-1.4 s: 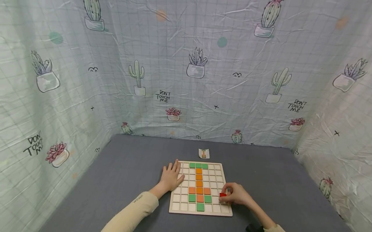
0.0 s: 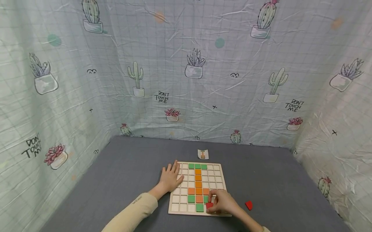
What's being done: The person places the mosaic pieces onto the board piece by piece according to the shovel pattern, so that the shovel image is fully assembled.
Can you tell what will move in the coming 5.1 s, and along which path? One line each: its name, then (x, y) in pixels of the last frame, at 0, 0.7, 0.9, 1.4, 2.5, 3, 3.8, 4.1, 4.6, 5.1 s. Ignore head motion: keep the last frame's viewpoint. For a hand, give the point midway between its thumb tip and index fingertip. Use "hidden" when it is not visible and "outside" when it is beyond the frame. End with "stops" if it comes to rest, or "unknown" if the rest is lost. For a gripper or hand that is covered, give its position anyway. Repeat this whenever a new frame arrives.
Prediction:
right hand: (207, 209) (211, 208) (210, 209) (210, 209) (206, 209) (208, 207) (222, 204) (232, 205) (245, 206) (247, 207)

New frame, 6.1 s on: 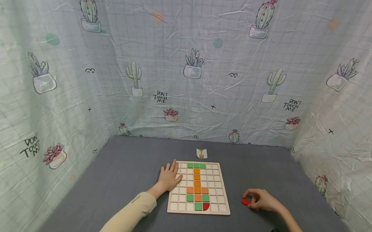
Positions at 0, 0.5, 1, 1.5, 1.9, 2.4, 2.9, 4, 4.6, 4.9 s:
red quarter-circle mosaic piece: (246, 202) (245, 200) (242, 198) (230, 198) (220, 198) (211, 199) (202, 202) (189, 207) stops
right hand: (246, 204) (246, 204) (243, 202) (230, 202) (220, 202) (211, 204) (202, 206) (190, 210) stops

